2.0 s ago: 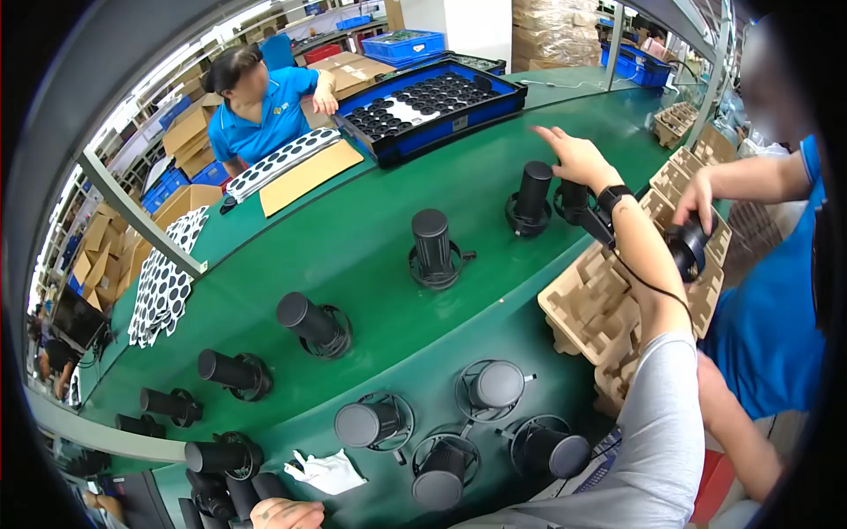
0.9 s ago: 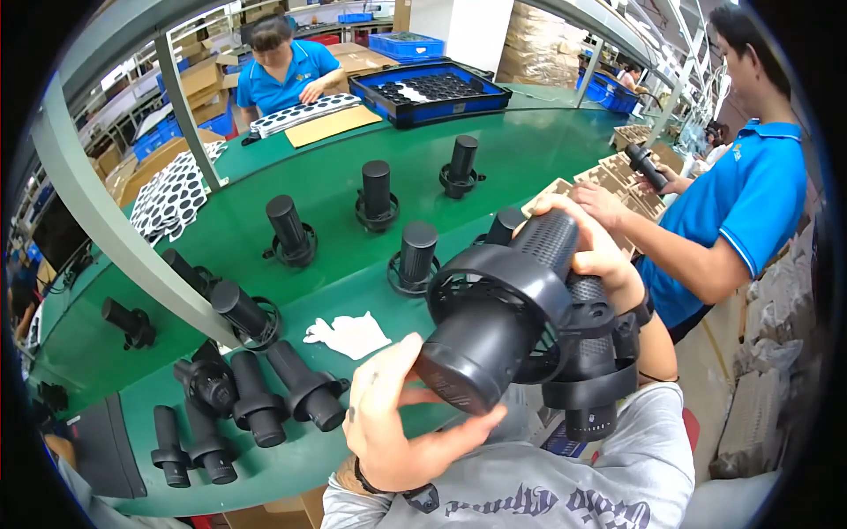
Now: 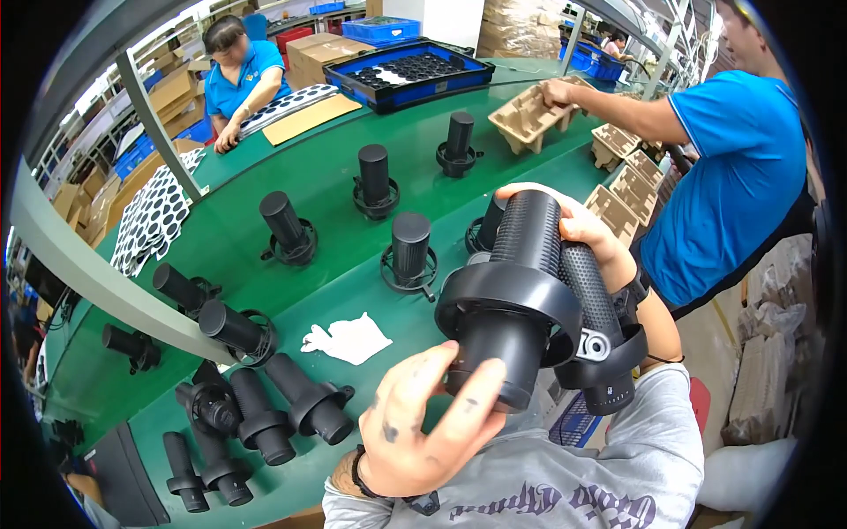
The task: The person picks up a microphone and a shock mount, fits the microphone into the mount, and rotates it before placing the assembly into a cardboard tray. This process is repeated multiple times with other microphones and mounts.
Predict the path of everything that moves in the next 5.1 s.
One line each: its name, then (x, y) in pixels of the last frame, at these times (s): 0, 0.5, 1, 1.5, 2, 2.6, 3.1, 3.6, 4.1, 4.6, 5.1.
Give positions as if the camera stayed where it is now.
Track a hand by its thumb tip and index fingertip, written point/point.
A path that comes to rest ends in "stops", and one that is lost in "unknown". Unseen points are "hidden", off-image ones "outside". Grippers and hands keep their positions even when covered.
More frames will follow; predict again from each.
black microphone with shock mount: (510, 302) (525, 307) (541, 311) (541, 314) (544, 328) (513, 329) (454, 326) (406, 341) (369, 359) (403, 328) (414, 320)
black microphone with shock mount: (598, 331) (608, 333) (620, 344) (618, 343) (618, 346) (587, 360) (511, 358) (555, 307) (544, 329) (533, 312) (543, 310)
left hand: (484, 397)/(495, 365) (484, 392)/(552, 401) (515, 399)/(551, 390) (498, 416)/(542, 407) (497, 442)/(551, 430) (505, 470)/(527, 467) (401, 441)/(402, 430) (424, 373)/(402, 328) (342, 391)/(331, 355) (411, 343)/(401, 301) (532, 381)/(494, 285)
right hand: (569, 228)/(502, 197) (574, 225)/(502, 188) (606, 228)/(529, 176) (611, 238)/(527, 170) (610, 238)/(518, 186) (593, 288)/(528, 219) (486, 342)/(458, 297) (627, 215)/(610, 214) (609, 223)/(598, 218) (613, 204)/(602, 199) (615, 197)/(606, 188)

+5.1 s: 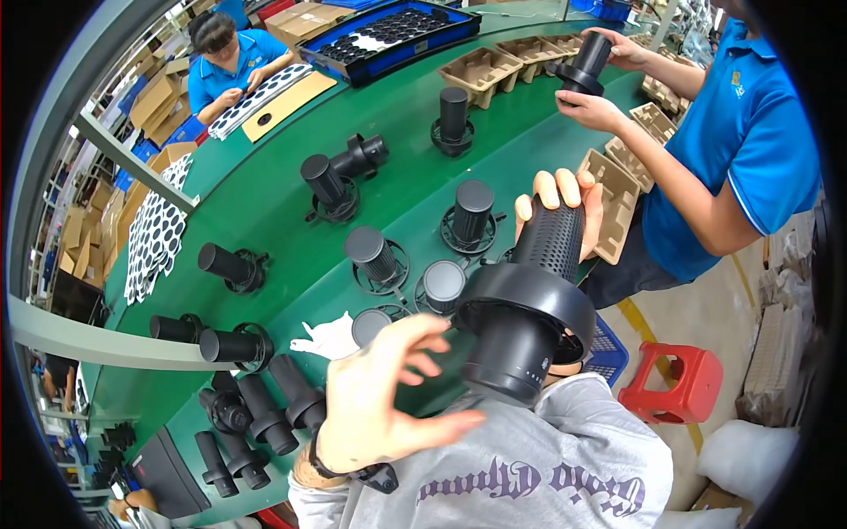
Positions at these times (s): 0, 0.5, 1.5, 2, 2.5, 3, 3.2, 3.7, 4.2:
black microphone with shock mount: (529, 299) (508, 304) (491, 294) (513, 282) (530, 165) (544, 173) (544, 173) hidden hidden
black microphone with shock mount: (453, 122) (453, 122) (453, 122) (453, 122) (453, 122) (486, 114) (481, 119) (430, 118) (452, 122)
left hand: (472, 416)/(432, 323) (516, 399)/(450, 327) (456, 378)/(498, 381) (438, 389)/(479, 387) (332, 389)/(327, 361) (332, 376)/(327, 350) (318, 391)/(311, 372) (308, 390)/(301, 371) (306, 388)/(300, 369)
right hand: (602, 191)/(588, 185) (574, 178)/(556, 176) (542, 171)/(515, 177) (579, 178)/(554, 181) (511, 150)/(512, 137) (484, 91)/(493, 67) (466, 93)/(470, 82) (374, 138)/(365, 159) (403, 134)/(394, 125)

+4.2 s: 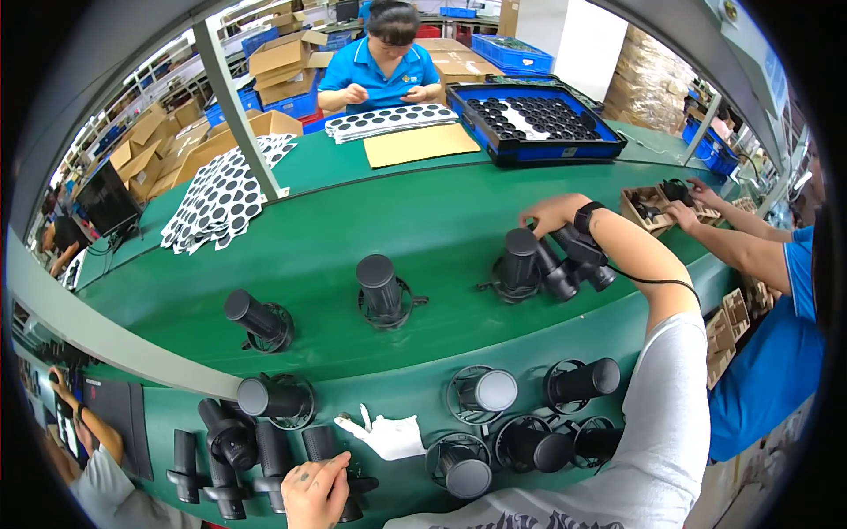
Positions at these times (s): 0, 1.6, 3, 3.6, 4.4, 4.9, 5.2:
black microphone with shock mount: (582, 254) (610, 289) hidden hidden hidden hidden hidden
black microphone with shock mount: (517, 264) (564, 273) outside outside (744, 461) (741, 434) (740, 433)
left hand: (342, 474)/(346, 456) (312, 488)/(316, 477) outside outside outside/(549, 528) outside outside
right hand: (532, 242)/(525, 226) (563, 235)/(561, 212) (689, 458)/(619, 354) (667, 463)/(586, 389) (723, 390)/(682, 374) (714, 384)/(671, 370) (709, 382)/(665, 373)

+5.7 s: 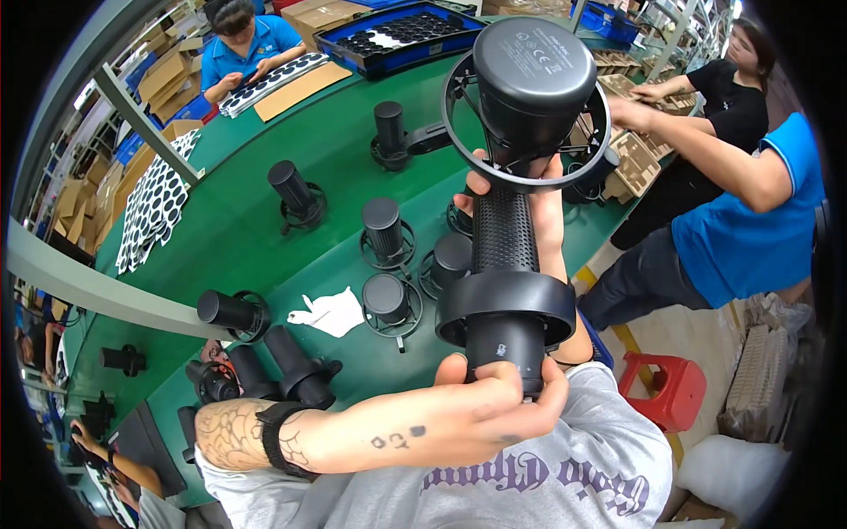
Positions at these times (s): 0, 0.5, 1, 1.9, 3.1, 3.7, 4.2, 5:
black microphone with shock mount: (506, 291) (526, 305) (597, 160) (560, 194) (687, 207) (456, 288) (462, 303) (461, 302)
black microphone with shock mount: (529, 99) (559, 131) (549, 59) (521, 155) stops
left hand: (434, 369)/(487, 376) (489, 381)/(517, 380) (381, 395)/(396, 384) (373, 392)/(372, 382) (318, 364)/(310, 332) (440, 363)/(391, 287) (429, 385)/(449, 344) (435, 379)/(468, 383)
right hand: (559, 151)/(489, 141) (550, 152)/(488, 147) (572, 58)/(589, 34) (552, 147)/(559, 118) (724, 251)/(722, 229) (524, 239)/(485, 200) (528, 232)/(476, 198) (518, 218)/(465, 194)

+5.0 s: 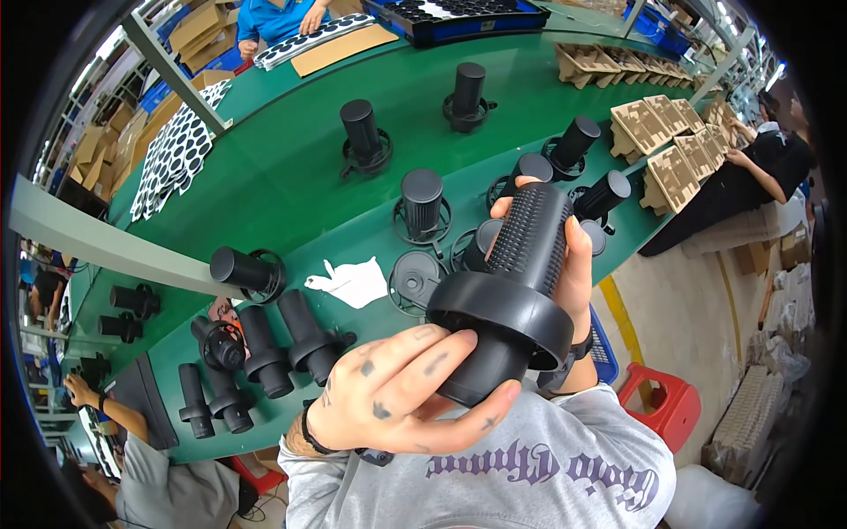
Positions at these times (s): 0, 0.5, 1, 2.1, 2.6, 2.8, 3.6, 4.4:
black microphone with shock mount: (506, 298) (493, 313) (481, 315) (508, 277) (510, 300) (508, 306) (502, 344) (551, 340)
left hand: (467, 376)/(506, 388) (444, 372)/(466, 369) (436, 356)/(440, 350) (479, 368)/(443, 308) (460, 391)/(501, 394) (441, 391)/(516, 408) (467, 423)/(494, 429) (529, 447)/(560, 426)
right hand: (575, 217)/(519, 180) (506, 212)/(461, 241) (487, 228)/(451, 245) (583, 199)/(522, 188) (584, 197)/(532, 171) (582, 193)/(529, 170) (552, 213)/(509, 216) (589, 201)/(589, 240)

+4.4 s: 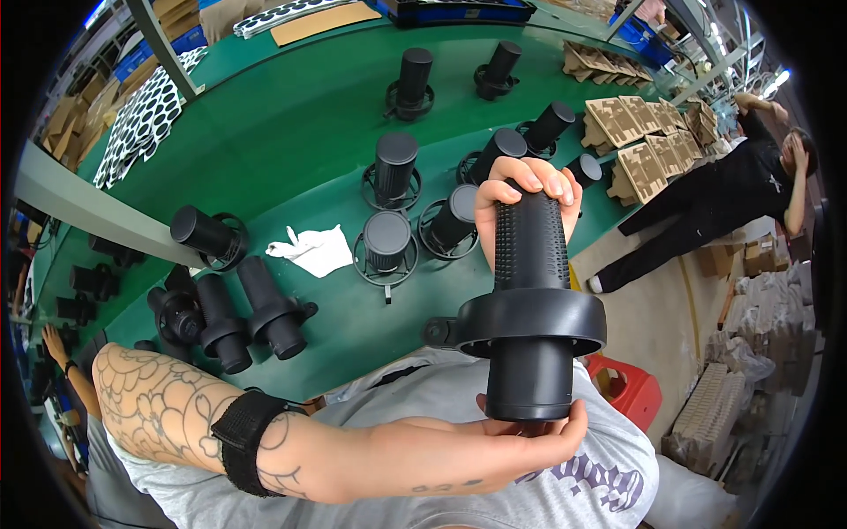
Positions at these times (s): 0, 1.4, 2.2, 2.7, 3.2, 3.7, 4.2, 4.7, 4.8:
black microphone with shock mount: (498, 70) (508, 74) (472, 113) (474, 146) (507, 341) (497, 319) (510, 329) (518, 338) (519, 339)
black microphone with shock mount: (412, 83) (412, 83) (435, 90) outside (386, 259) (422, 244) (445, 259) (447, 274) (448, 278)
left hand: (512, 416)/(544, 392) (295, 349)/(304, 318) (249, 372)/(247, 348) (187, 319)/(150, 264) (324, 320)/(281, 245) (388, 314)/(382, 267) (403, 327)/(447, 324) (391, 357)/(437, 379) (393, 364)/(438, 380)
right hand: (567, 173)/(565, 211) (501, 44)/(516, 35) (442, 83)/(416, 66) (501, 24)/outside (502, 253)/(486, 181) (519, 202)/(476, 162) (525, 200)/(475, 166) (525, 204)/(469, 173) (523, 203)/(465, 175)

